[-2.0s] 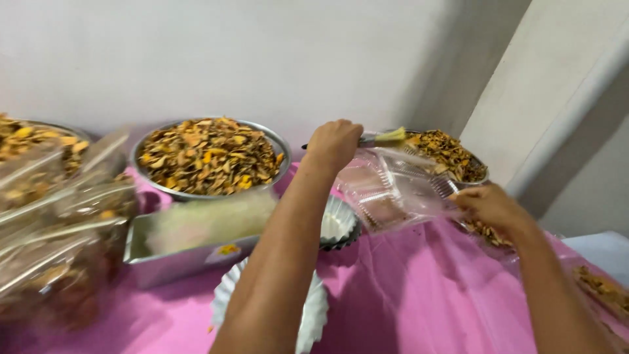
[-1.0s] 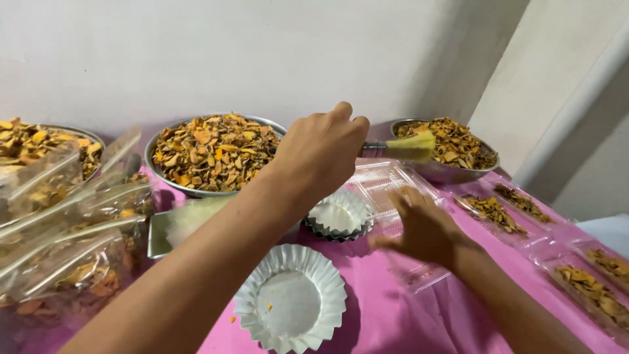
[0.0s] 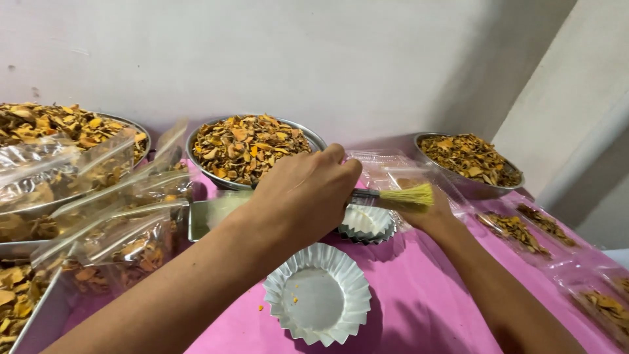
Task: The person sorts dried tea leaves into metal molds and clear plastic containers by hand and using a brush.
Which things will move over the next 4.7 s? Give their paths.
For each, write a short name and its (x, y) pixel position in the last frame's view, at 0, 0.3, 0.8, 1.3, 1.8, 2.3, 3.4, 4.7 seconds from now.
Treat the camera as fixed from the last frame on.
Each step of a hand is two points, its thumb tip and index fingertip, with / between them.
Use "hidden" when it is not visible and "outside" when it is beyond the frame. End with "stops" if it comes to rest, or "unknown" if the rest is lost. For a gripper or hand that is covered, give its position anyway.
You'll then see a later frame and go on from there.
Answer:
yellow-handled paintbrush: (352, 196) (358, 192) (322, 195) (294, 201) (244, 279) (178, 270) (402, 133) (383, 127)
empty clear plastic clamshell: (398, 182) (400, 179) (396, 177) (394, 179) (396, 177) (392, 180) (402, 187) (421, 187)
left hand: (327, 186)/(334, 188) (317, 186)/(334, 185) (284, 190)/(296, 185) (270, 193)/(272, 194) (221, 269)/(232, 253) (181, 252)/(169, 253) (391, 136)/(392, 140) (385, 144)/(376, 138)
right hand: (385, 202)/(398, 192) (378, 199)/(389, 193) (379, 201)/(385, 200) (387, 207)/(391, 168) (377, 187)/(377, 180) (363, 190)/(370, 173) (402, 197)/(396, 187) (471, 162)/(469, 157)

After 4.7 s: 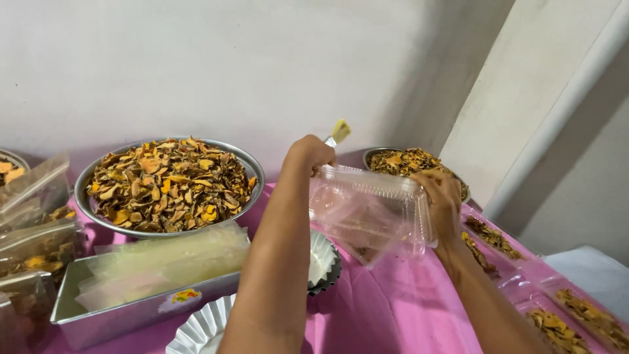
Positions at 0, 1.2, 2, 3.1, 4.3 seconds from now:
yellow-handled paintbrush: (326, 145) (322, 185) (310, 176) hidden outside
empty clear plastic clamshell: (368, 208) (348, 207) (345, 214) (339, 224) (339, 224)
clear clamshell filled with dried slices: (572, 323) (572, 323) (572, 323) (572, 323) (593, 340)
left hand: (329, 164)/(321, 156) (317, 200)/(315, 200) (299, 187)/(296, 183) unknown
right hand: (416, 180)/(414, 175) (392, 221)/(408, 212) (373, 211)/(376, 205) (360, 247)/(360, 252) outside

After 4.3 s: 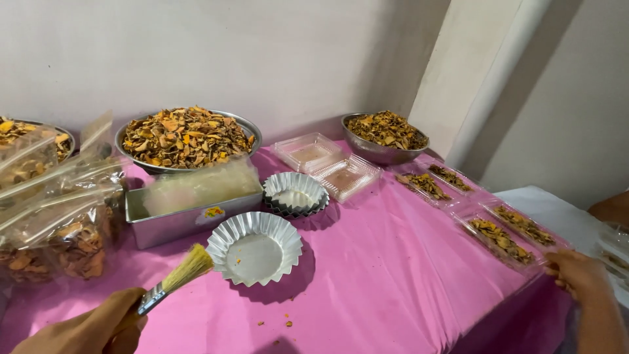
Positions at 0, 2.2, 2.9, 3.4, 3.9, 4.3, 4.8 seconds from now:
yellow-handled paintbrush: (143, 305) hidden hidden hidden hidden (198, 257) (167, 284)
clear clamshell filled with dried slices: (511, 233) hidden outside stops

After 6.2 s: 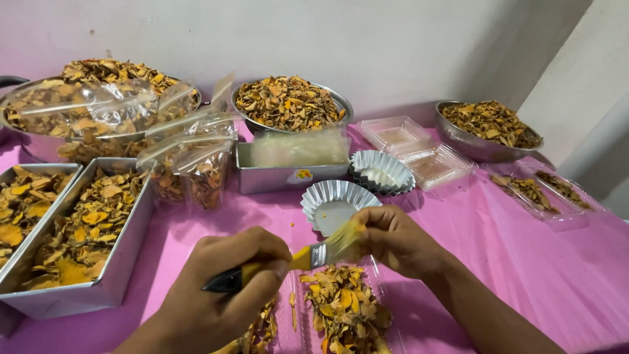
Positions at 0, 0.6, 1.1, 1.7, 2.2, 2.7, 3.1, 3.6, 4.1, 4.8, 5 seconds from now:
yellow-handled paintbrush: (287, 264) (272, 264) (277, 265) (290, 258) (302, 267) (288, 263) (277, 253) (281, 261) (297, 277) (268, 269) (281, 266)
small orange dried slice: (358, 227) (348, 210) stops
small orange-brown dried slice: hidden hidden hidden (345, 225) (343, 230) (350, 217) (335, 217) (315, 217) stops
left hand: (279, 267)/(287, 272) (268, 274)/(273, 275) (271, 275)/(277, 276) (288, 269)/(290, 264) (304, 280)/(305, 284) (280, 269)/(290, 270) (271, 266)/(278, 262) (277, 273)/(283, 268) (295, 284)/(297, 289) (262, 275)/(269, 278) (271, 262)/(276, 269)
right hand: (359, 236)/(352, 237) (358, 283)/(336, 285) (353, 284)/(348, 288) (346, 233)/(342, 234) (349, 225)/(349, 230) (357, 221)/(354, 225) (360, 246)/(353, 252) (360, 301)/(352, 305) (355, 251)/(352, 252) (352, 250)/(350, 248) (359, 260)/(350, 253)

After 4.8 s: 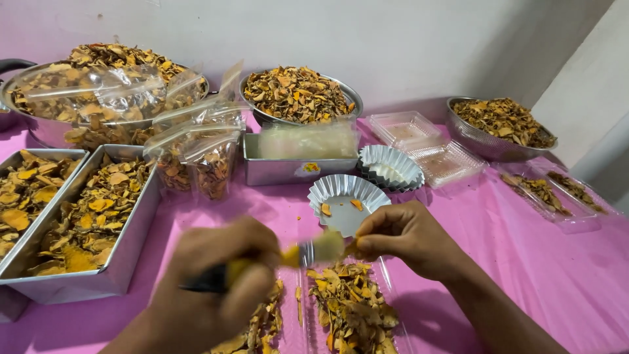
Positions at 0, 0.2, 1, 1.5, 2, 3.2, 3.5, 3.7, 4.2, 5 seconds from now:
yellow-handled paintbrush: (275, 261) (288, 258) (273, 248) (278, 254) (289, 268) (270, 238) (277, 245) (274, 247) (301, 264) (278, 238)
small yellow dried slice: (352, 248) (363, 244) (343, 208) stops
narrow yellow dried slice: hidden hidden hidden (330, 282) (348, 233) (349, 225) stops
tan-yellow dried slice: hidden hidden hidden hidden hidden hidden hidden (335, 258) (361, 233) (352, 246)
left hand: (269, 266)/(277, 270) (278, 254)/(283, 261) (268, 251)/(272, 260) (269, 260)/(277, 263) (288, 279)/(292, 282) (269, 236)/(270, 246) (276, 244)/(277, 251) (272, 248)/(274, 256) (296, 279)/(301, 277) (271, 240)/(277, 248)
right hand: (359, 245)/(357, 242) (365, 255)/(357, 247) (349, 263)/(341, 264) (342, 280)/(336, 281) (353, 230)/(352, 233) (343, 278)/(337, 274) (333, 292)/(340, 291) (352, 263)/(345, 269) (357, 234)/(345, 235) (360, 249)/(353, 246)

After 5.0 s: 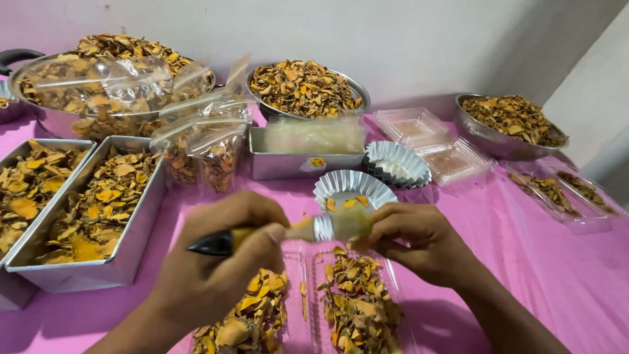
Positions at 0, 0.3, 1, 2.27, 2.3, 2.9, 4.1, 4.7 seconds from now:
yellow-handled paintbrush: (287, 232) (280, 227) (285, 227) (305, 262) (306, 262) (308, 260) (290, 229) (295, 241)
tan-yellow dried slice: (360, 242) (368, 235) (373, 248) (342, 203) stops
left hand: (281, 234)/(285, 241) (278, 231)/(281, 235) (283, 233)/(283, 233) (298, 274)/(307, 273) (301, 274)/(308, 272) (302, 269)/(308, 270) (285, 230)/(289, 234) (297, 241)/(295, 246)
right hand: (368, 245)/(361, 242) (378, 235)/(374, 232) (380, 246)/(378, 230) (358, 253)/(362, 255) (359, 252)/(358, 253) (363, 240)/(358, 242) (362, 235)/(364, 243) (354, 286)/(345, 290)

